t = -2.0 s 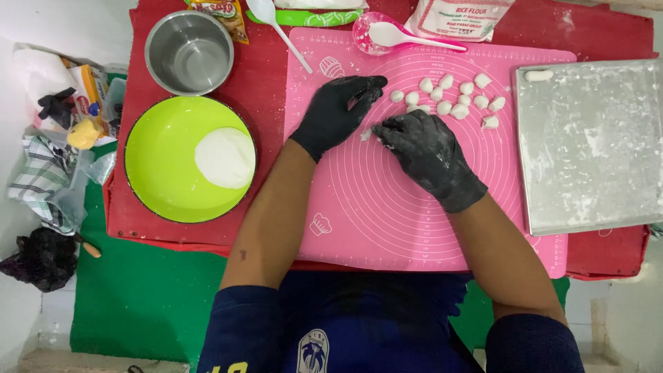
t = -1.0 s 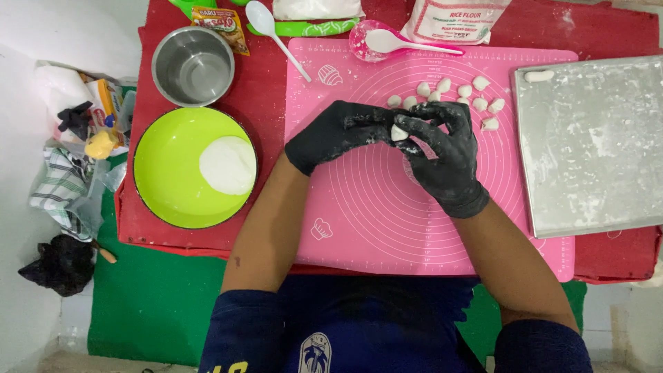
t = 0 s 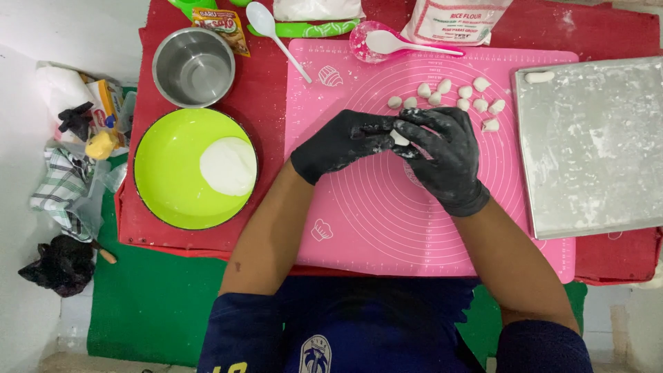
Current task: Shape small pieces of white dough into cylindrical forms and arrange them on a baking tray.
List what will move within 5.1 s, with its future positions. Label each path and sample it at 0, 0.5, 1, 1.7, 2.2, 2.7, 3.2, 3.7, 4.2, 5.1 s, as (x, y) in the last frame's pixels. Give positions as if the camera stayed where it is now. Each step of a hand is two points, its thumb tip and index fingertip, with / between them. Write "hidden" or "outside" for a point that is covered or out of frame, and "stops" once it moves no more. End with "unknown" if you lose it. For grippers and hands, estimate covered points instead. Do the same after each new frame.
small white dough piece: (400, 138) (401, 148) (397, 159) hidden hidden hidden (399, 151) (402, 148) (394, 151) (398, 157)
left hand: (395, 139)/(404, 128) (399, 160)/(406, 138) (389, 159)/(397, 151) (390, 141)/(397, 132) (395, 151)/(405, 142) (391, 148)/(396, 134) (396, 158)/(399, 144) (397, 143)/(405, 133) (393, 143)/(398, 137) (396, 152)/(403, 140)
right hand: (392, 140)/(394, 124) (396, 149)/(400, 135) (396, 160)/(392, 147) (394, 144)/(399, 125) (398, 147)/(391, 136) (394, 151)/(393, 133) (397, 152)/(396, 139) (395, 152)/(402, 137) (399, 152)/(399, 142) (395, 156)/(399, 145)

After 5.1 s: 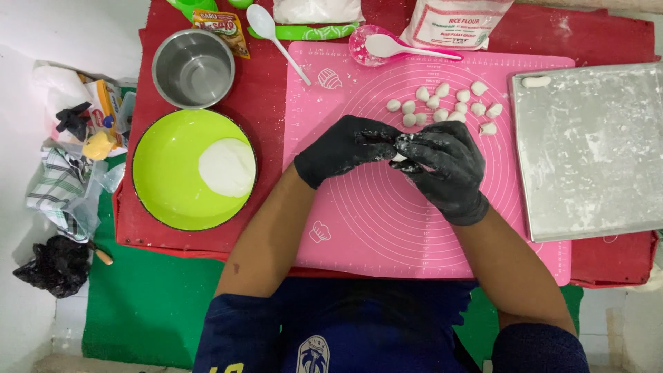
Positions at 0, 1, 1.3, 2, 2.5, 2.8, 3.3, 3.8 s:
small white dough piece: (400, 157) (402, 161) (401, 162) (403, 163) (404, 165) (427, 150) (476, 120) hidden
left hand: (397, 153)/(404, 141) (402, 159)/(407, 148) (397, 157)/(400, 149) (396, 163)/(401, 149) (400, 162)/(409, 153) (404, 158)/(408, 148) (354, 85)/(372, 78) (345, 82)/(368, 75)
right hand: (397, 157)/(401, 146) (393, 161)/(394, 142) (390, 159)/(393, 143) (392, 165)/(397, 153) (397, 166)/(399, 152) (398, 165)/(397, 152) (480, 144)/(462, 132) (466, 175)/(455, 155)

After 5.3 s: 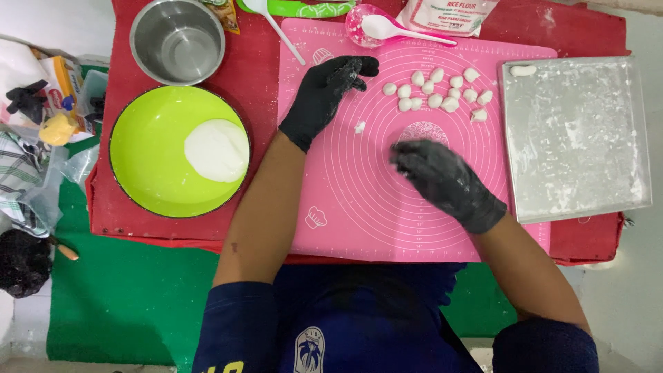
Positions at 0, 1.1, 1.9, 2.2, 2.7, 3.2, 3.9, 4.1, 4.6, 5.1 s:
small white dough piece: hidden hidden hidden (400, 155) (387, 144) (373, 133) hidden hidden hidden (378, 143)
left hand: (353, 66)/(371, 62) (355, 67)/(373, 63) (354, 68)/(373, 63) (353, 70)/(371, 62) (341, 62)/(358, 45) (353, 64)/(369, 50) stops
right hand: (399, 167)/(392, 158) (413, 170)/(402, 157) (411, 170)/(405, 165) (408, 157)/(398, 142) (366, 95)/(343, 95) (372, 139)/(360, 121) (382, 126)/(364, 118) (370, 162)/(361, 156) (377, 150)/(374, 144) (390, 144)/(380, 137)

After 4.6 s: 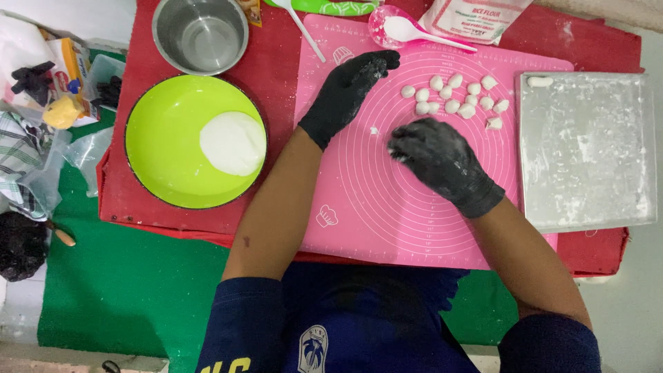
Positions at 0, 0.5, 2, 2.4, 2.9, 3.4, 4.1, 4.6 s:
small white dough piece: hidden (394, 144) hidden (381, 149) (391, 151) (402, 152) (425, 172) (422, 167)
right hand: (393, 151)/(390, 145) (406, 146)/(396, 139) (387, 137)/(377, 124) (382, 150)/(376, 143) (383, 157)/(375, 149) (397, 156)/(399, 147) (419, 176)/(427, 164) (408, 215)/(425, 157)

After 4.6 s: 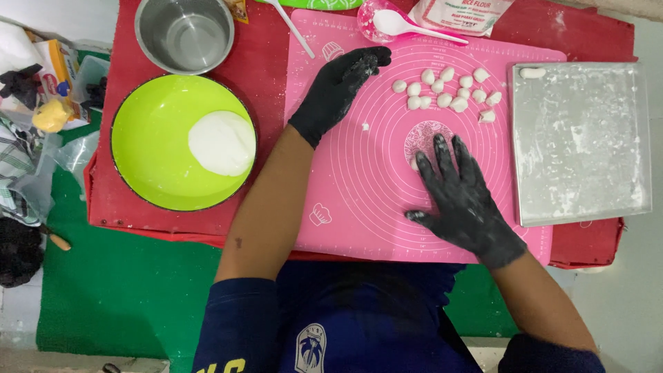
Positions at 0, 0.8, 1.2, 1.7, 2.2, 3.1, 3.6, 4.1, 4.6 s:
small white dough piece: (415, 164) (422, 174) (420, 175) (418, 178) (415, 169) (408, 154) (414, 162) (419, 162) (423, 162)
right hand: (403, 212)/(419, 154) (415, 233)/(425, 175) (364, 152)/(379, 92) (415, 231)/(421, 178) (373, 153)/(381, 96) (387, 174)/(405, 114) (405, 207)/(420, 146) (391, 193)/(404, 131) (402, 217)/(409, 156)

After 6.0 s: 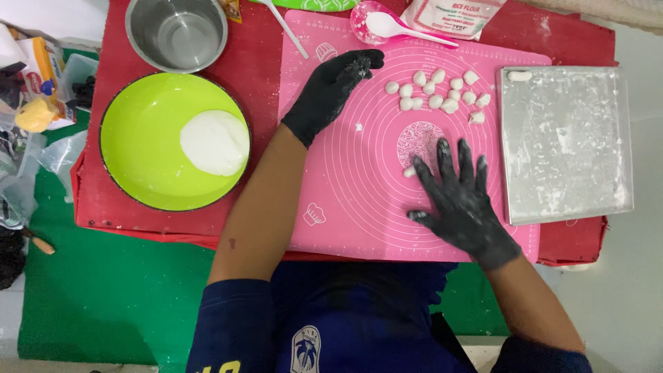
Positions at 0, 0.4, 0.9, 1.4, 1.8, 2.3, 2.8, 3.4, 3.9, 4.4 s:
small white dough piece: (410, 172) (397, 137) (416, 171) (399, 146) (412, 176) (399, 140) (408, 154) (495, 125) (573, 100) (558, 74)
right hand: (407, 213)/(417, 159) (374, 144)/(394, 81) (425, 228)/(436, 168) (377, 157)/(394, 97) (411, 228)/(421, 172) (376, 153)/(394, 87) (416, 199)/(416, 151) (420, 166)/(397, 162) (574, 93)/(581, 90) (574, 76)/(572, 65)

